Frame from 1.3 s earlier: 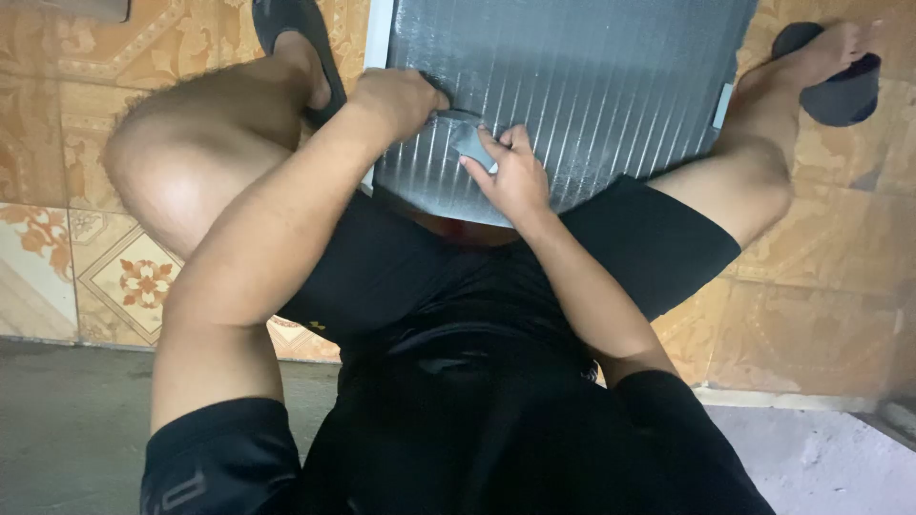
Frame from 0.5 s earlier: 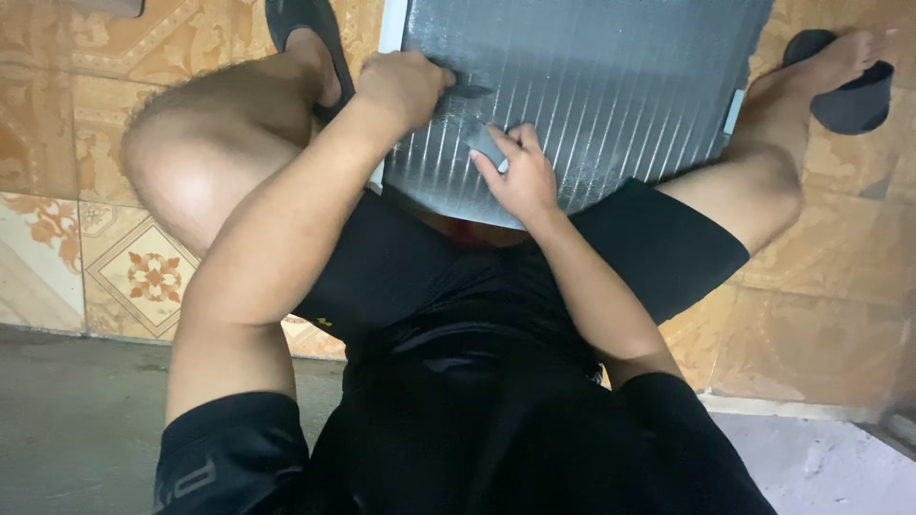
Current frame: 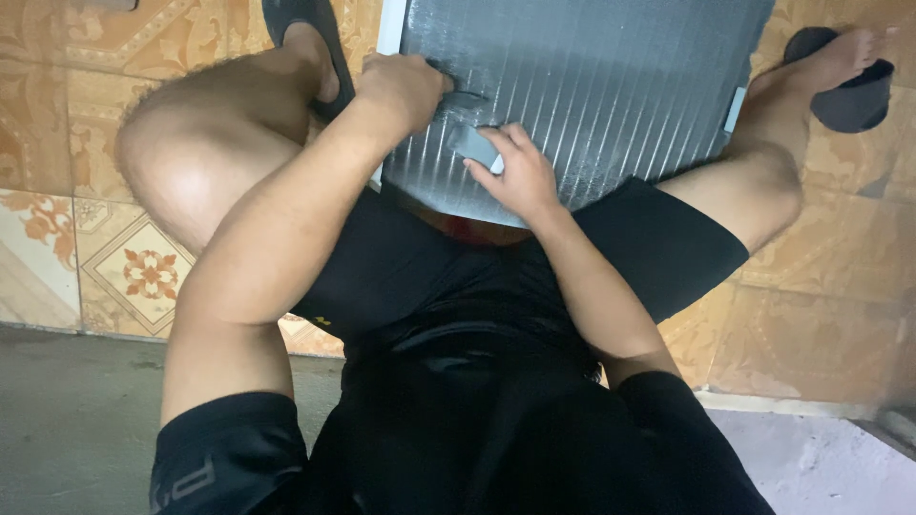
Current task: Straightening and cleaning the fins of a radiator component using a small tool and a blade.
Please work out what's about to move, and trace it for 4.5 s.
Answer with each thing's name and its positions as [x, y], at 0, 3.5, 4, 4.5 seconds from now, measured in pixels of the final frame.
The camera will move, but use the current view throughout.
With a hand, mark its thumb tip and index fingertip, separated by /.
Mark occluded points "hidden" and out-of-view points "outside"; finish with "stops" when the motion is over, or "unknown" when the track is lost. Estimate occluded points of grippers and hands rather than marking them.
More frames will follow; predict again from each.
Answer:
flat silver metal blade: [482, 150] [533, 138] stops
left hand: [407, 106]/[432, 90] [405, 101]/[436, 86] [402, 107]/[437, 103] [418, 116]/[444, 109]

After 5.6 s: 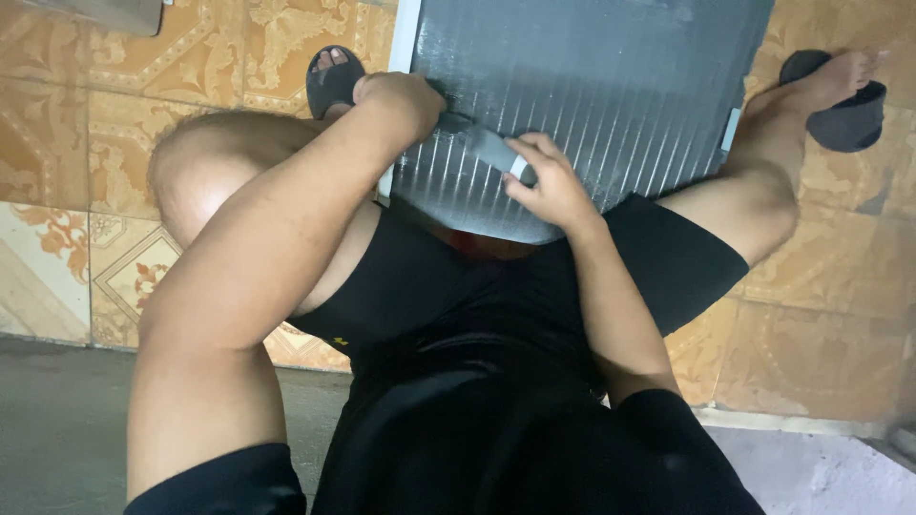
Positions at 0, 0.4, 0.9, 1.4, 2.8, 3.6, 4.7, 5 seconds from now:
flat silver metal blade: [502, 156] [495, 180] [493, 177] [501, 172] [498, 171] [498, 169] [511, 164] [510, 165]
small dark fin tool: [452, 122] [460, 127] [469, 133] [478, 135] [482, 135] [476, 119] [477, 124] [470, 124]
left hand: [414, 115]/[415, 119] [428, 119]/[438, 121] [428, 134]/[441, 129] [436, 132]/[452, 124] [449, 132]/[459, 127] [438, 114]/[435, 120] [430, 128]/[438, 122] [431, 129]/[439, 121]
right hand: [509, 180]/[508, 141] [491, 201]/[501, 164] [489, 203]/[492, 157] [499, 196]/[507, 159] [496, 190]/[507, 160] [494, 187]/[506, 157] [509, 188]/[515, 152] [507, 184]/[511, 154]

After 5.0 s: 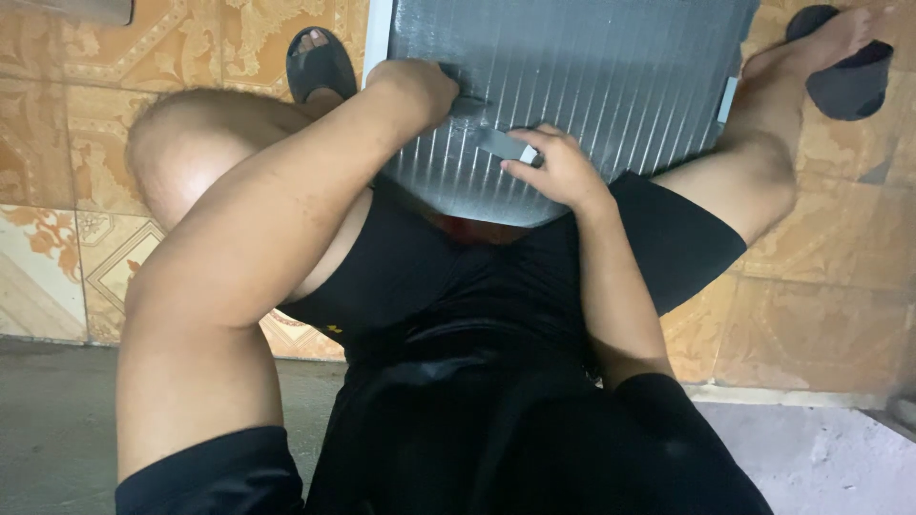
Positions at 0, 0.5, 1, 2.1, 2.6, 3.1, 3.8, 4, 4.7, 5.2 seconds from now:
flat silver metal blade: [510, 147] [510, 140] [487, 155] [510, 138] [492, 145] [492, 138] [524, 120] [521, 123] [492, 135] [489, 139]
left hand: [427, 111]/[436, 103] [412, 113]/[424, 102] [412, 123]/[430, 102] [420, 98]/[430, 98] [420, 93]/[428, 93] [414, 112]/[432, 98] [416, 93]/[427, 90] [423, 93]/[431, 95] [420, 99]/[424, 97] [414, 98]/[417, 101]
right hand: [506, 167]/[510, 136] [510, 151]/[510, 135] [485, 178]/[488, 138] [509, 163]/[516, 123] [488, 169]/[496, 128] [489, 163]/[496, 126] [520, 148]/[538, 102] [520, 149]/[534, 111] [488, 151]/[502, 120] [487, 158]/[498, 125]

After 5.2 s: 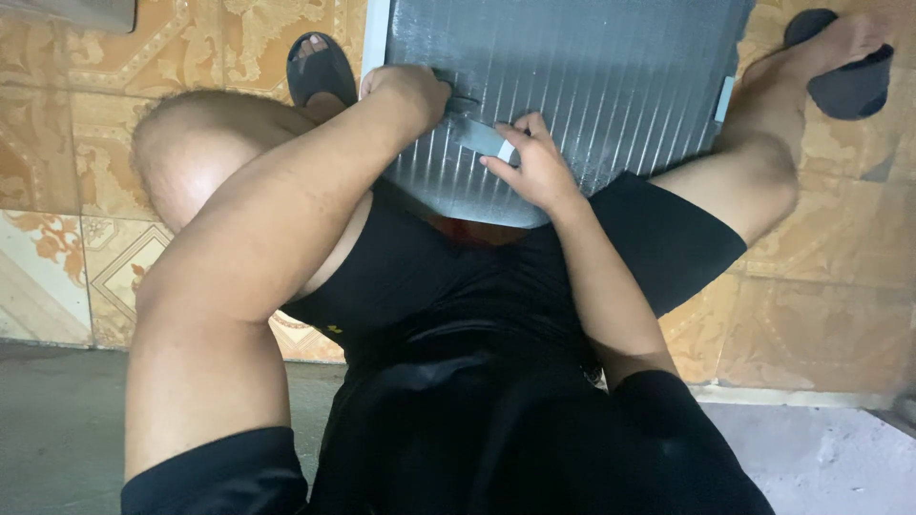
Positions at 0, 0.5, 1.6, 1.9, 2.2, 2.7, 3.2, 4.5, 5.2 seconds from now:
flat silver metal blade: [490, 143] [490, 139] [490, 141] [489, 141] [488, 141] [489, 144] [494, 147] [486, 152] [490, 163]
left hand: [415, 105]/[418, 108] [417, 106]/[418, 114] [420, 107]/[429, 108] [423, 108]/[431, 110] [425, 108]/[430, 108] [419, 110]/[431, 106] [424, 102]/[429, 100] [416, 92]/[428, 89] [422, 110]/[444, 107]
right hand: [487, 162]/[498, 130] [486, 159]/[497, 127] [485, 159]/[496, 131] [486, 156]/[500, 133] [483, 157]/[498, 131] [485, 160]/[501, 133] [490, 167]/[500, 137] [487, 177]/[494, 137] [488, 188]/[490, 152]

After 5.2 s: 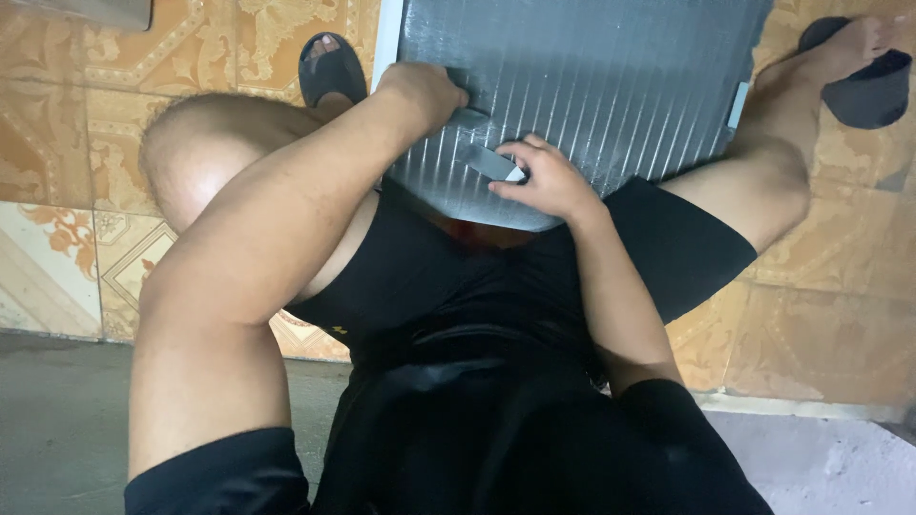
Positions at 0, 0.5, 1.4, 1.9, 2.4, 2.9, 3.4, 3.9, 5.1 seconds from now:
flat silver metal blade: [497, 166] [517, 154] [519, 125] [511, 145] [499, 155] [503, 153] [508, 151] stops
small dark fin tool: [469, 116] [479, 116] [490, 106] [493, 122] [482, 91] [481, 90] [483, 96] [486, 97] [486, 104]
left hand: [430, 111]/[452, 107] [440, 112]/[467, 100] [468, 114]/[467, 83] [450, 121]/[441, 114] [455, 116]/[440, 117] [451, 124]/[443, 124] [449, 131]/[447, 132] [449, 135]/[444, 132] [447, 135]/[471, 129]
right hand: [495, 191]/[498, 154] [533, 181]/[517, 159] [523, 126]/[530, 131] [502, 150]/[517, 140] [486, 170]/[517, 153] [491, 175]/[513, 145] [497, 170]/[513, 140] [498, 173]/[514, 147] [503, 167]/[512, 142]

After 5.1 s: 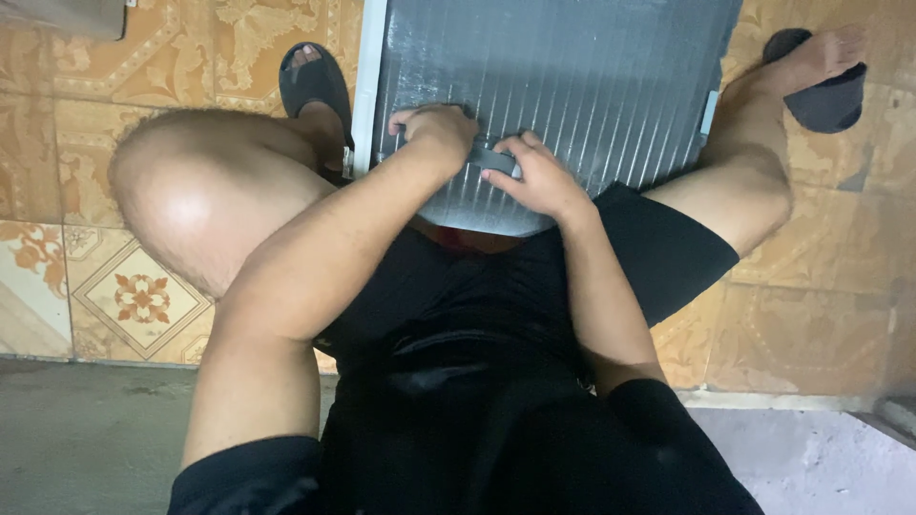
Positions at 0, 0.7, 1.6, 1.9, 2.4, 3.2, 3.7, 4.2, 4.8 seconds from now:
small dark fin tool: [471, 116] [478, 141] [481, 140] [481, 140] [479, 142] [477, 139] [479, 140] [478, 103] [510, 153]
left hand: [432, 147]/[455, 140] [432, 139]/[463, 142] [435, 139]/[461, 140] [433, 141]/[459, 141] [437, 142]/[455, 146] [443, 139]/[448, 147] [447, 140]/[445, 147] [451, 123]/[448, 132] [478, 164]/[482, 165]
right hand: [489, 178]/[496, 153] [480, 175]/[493, 162] [482, 177]/[498, 167] [485, 177]/[497, 164] [485, 177]/[497, 163] [467, 174]/[503, 165] [468, 177]/[503, 167] [468, 179]/[503, 165] [486, 179]/[510, 180]

